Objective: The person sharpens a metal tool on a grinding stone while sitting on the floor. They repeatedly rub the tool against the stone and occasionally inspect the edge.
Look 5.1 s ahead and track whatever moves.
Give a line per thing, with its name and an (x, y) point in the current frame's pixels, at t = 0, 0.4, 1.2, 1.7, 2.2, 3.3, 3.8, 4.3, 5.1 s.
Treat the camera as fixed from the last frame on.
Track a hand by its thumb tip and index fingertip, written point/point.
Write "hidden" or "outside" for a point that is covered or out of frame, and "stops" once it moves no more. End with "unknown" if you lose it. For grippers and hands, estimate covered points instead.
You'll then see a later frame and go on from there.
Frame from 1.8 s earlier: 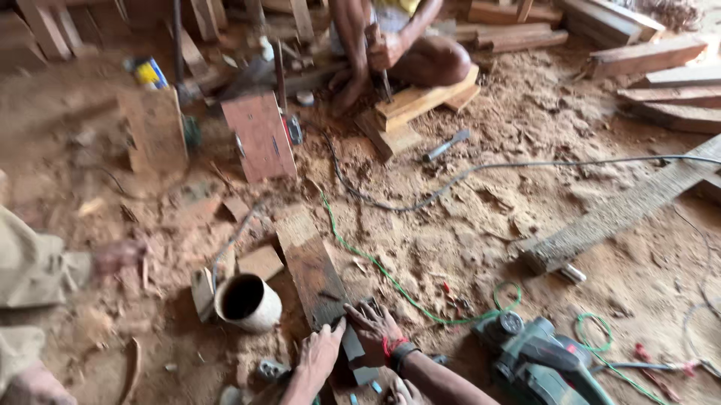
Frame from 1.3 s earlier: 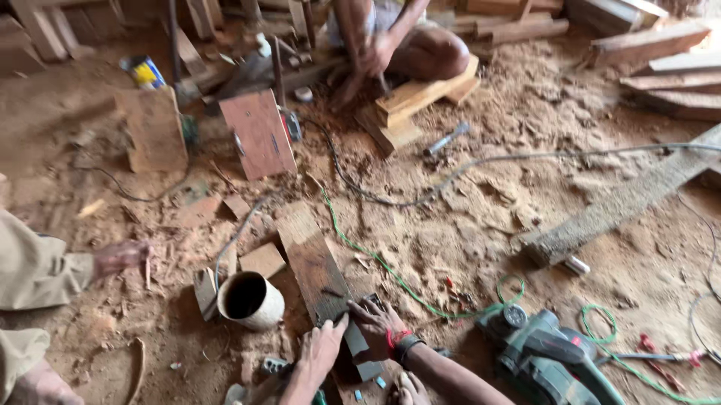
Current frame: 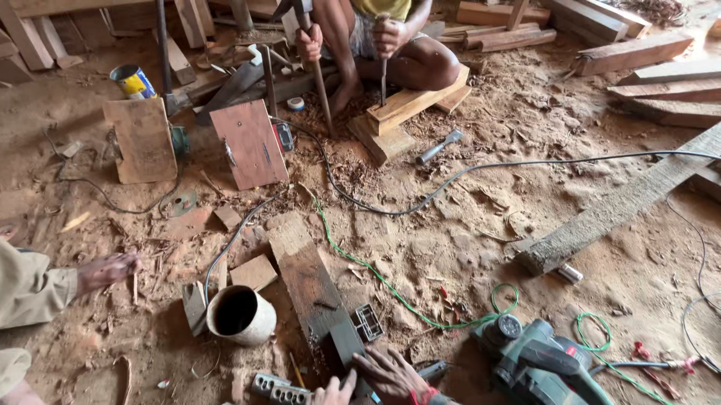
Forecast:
metal chisel with wooden handle: hidden hidden hidden hidden hidden hidden outside outside (290, 383)
left hand: (343, 390)/(352, 365) (346, 393)/(357, 367) (332, 362)/(344, 339) (336, 343)/(346, 322) (337, 337)/(346, 316) (333, 369)/(341, 346) (327, 381)/(342, 362) (325, 386)/(337, 367) (334, 356)/(328, 347)
right hand: (371, 384)/(355, 363) (374, 385)/(358, 363) (359, 386)/(354, 348) (358, 364)/(353, 332) (354, 338)/(347, 317) (367, 378)/(352, 349) (363, 403)/(345, 360) (362, 396)/(346, 370) (350, 357)/(342, 344)

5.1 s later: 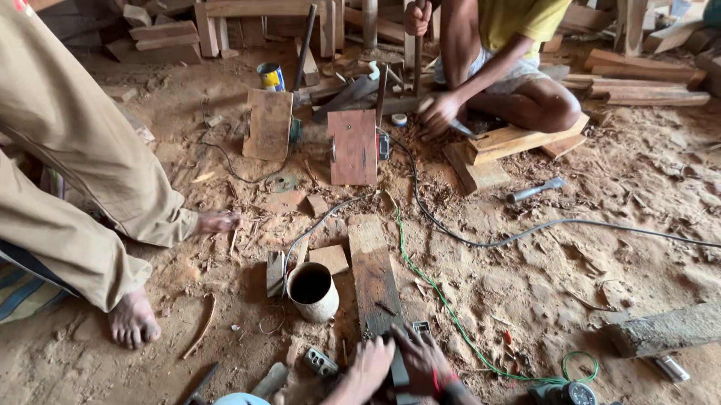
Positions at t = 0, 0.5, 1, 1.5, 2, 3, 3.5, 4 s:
right hand: (407, 363)/(402, 349) (407, 365)/(403, 347) (409, 373)/(402, 350) (413, 385)/(403, 359) (403, 397)/(409, 345) (396, 396)/(406, 339) (408, 384)/(407, 344) (404, 396)/(410, 361)

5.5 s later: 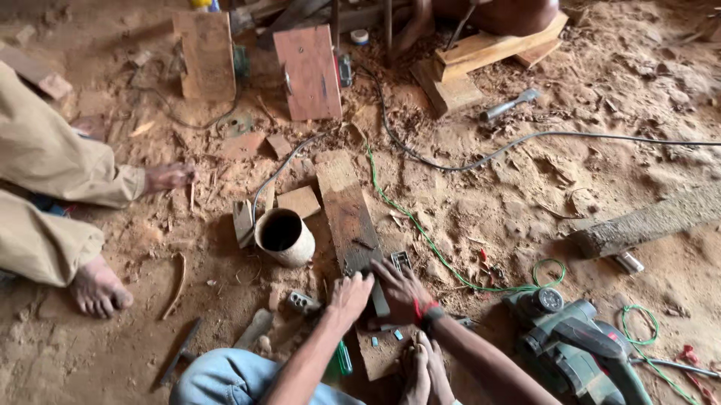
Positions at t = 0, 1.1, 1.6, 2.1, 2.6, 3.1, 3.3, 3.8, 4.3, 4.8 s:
metal chisel with wooden handle: (320, 312) (375, 338) (404, 374) (411, 377) (405, 362) (399, 364) (400, 366) (397, 369) (398, 375) (333, 280)
left hand: (364, 291)/(363, 291) (387, 294)/(400, 280) (404, 344)/(415, 343) (414, 353)/(421, 336) (404, 340)/(412, 321) (400, 341)/(403, 321) (400, 342)/(402, 319) (399, 347)/(403, 324) (395, 354)/(402, 324) (345, 265)/(342, 245)
right hand: (380, 325)/(393, 289) (409, 264)/(388, 257) (404, 317)/(396, 314) (426, 305)/(402, 318) (391, 315)/(385, 309) (384, 332)/(372, 314) (389, 335)/(375, 316) (401, 302)/(385, 312) (387, 323)/(387, 323) (361, 330)/(386, 286)

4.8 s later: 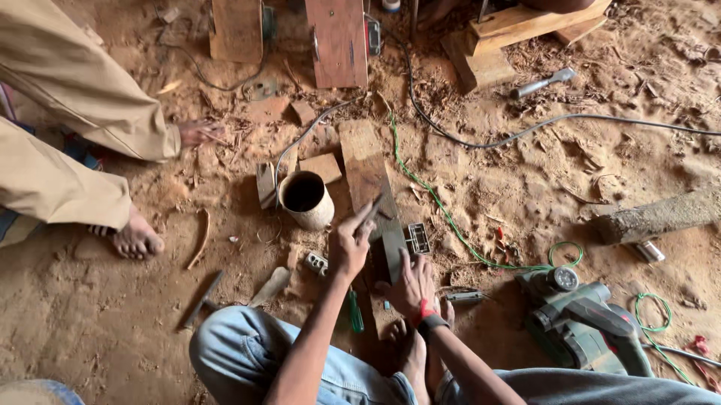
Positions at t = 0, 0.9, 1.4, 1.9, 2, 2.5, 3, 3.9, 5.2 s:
metal chisel with wooden handle: (356, 236) (337, 279) (337, 283) (337, 282) (338, 282) (342, 277) (329, 261) (332, 259) (336, 263)
left hand: (369, 223)/(367, 203) (370, 259)/(385, 245) (372, 262)/(389, 248) (374, 273)/(389, 254) (372, 264)/(389, 244) (372, 263)/(387, 242) (371, 254)/(387, 235) (372, 255)/(388, 238) (378, 260)/(391, 238)
right hand: (379, 287)/(406, 248) (407, 266)/(407, 253) (408, 269)/(403, 245) (402, 282)/(401, 253) (400, 270)/(400, 246) (394, 276)/(395, 241) (401, 286)/(403, 256) (394, 282)/(398, 246) (391, 285)/(400, 240)

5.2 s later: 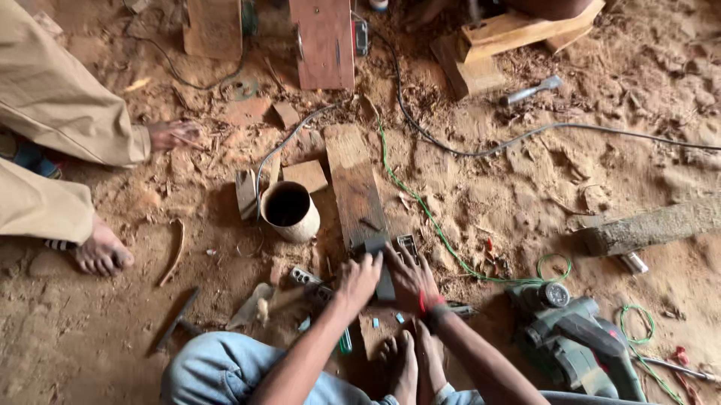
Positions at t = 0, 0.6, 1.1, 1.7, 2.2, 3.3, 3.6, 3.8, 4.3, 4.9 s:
metal chisel with wooden handle: (322, 287) (318, 286) (325, 298) (315, 300) (317, 300) (314, 282) (339, 302) (351, 321) (348, 330) (324, 315)
dark grey sharpening stone: (382, 270) (382, 270) (382, 270) (382, 270) (382, 270) (382, 270) (371, 277) (376, 285) stops
left hand: (367, 282)/(380, 259) (360, 282)/(376, 265) (362, 291)/(378, 273) (360, 293)/(375, 272) (361, 287)/(376, 262) (357, 258)/(365, 236) (354, 271)/(355, 253) (358, 289)/(364, 272) (354, 287)/(363, 270) (355, 277)/(362, 269)
right hand: (382, 311)/(390, 262) (389, 313)/(391, 274) (385, 326)/(391, 290) (383, 314)/(387, 283) (381, 315)/(385, 264) (369, 286)/(383, 236) (361, 310)/(390, 263) (364, 311)/(388, 269) (391, 297)/(384, 288) (398, 291)/(398, 280)

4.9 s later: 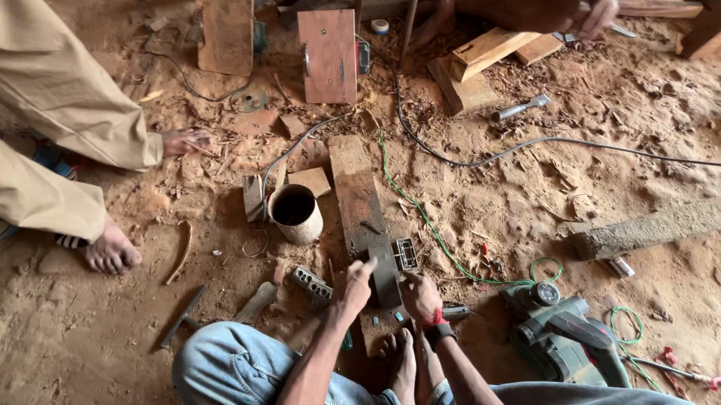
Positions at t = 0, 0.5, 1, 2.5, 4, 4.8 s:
left hand: (363, 267)/(369, 261) (364, 286)/(376, 272) (362, 279)/(375, 262) (368, 293)/(383, 274) (374, 286)/(383, 262) (369, 292)/(384, 274)
right hand: (404, 283)/(404, 273) (392, 306)/(390, 284) (387, 302)/(390, 265) (399, 312)/(393, 275) (393, 292)/(390, 266) (393, 302)/(393, 277)

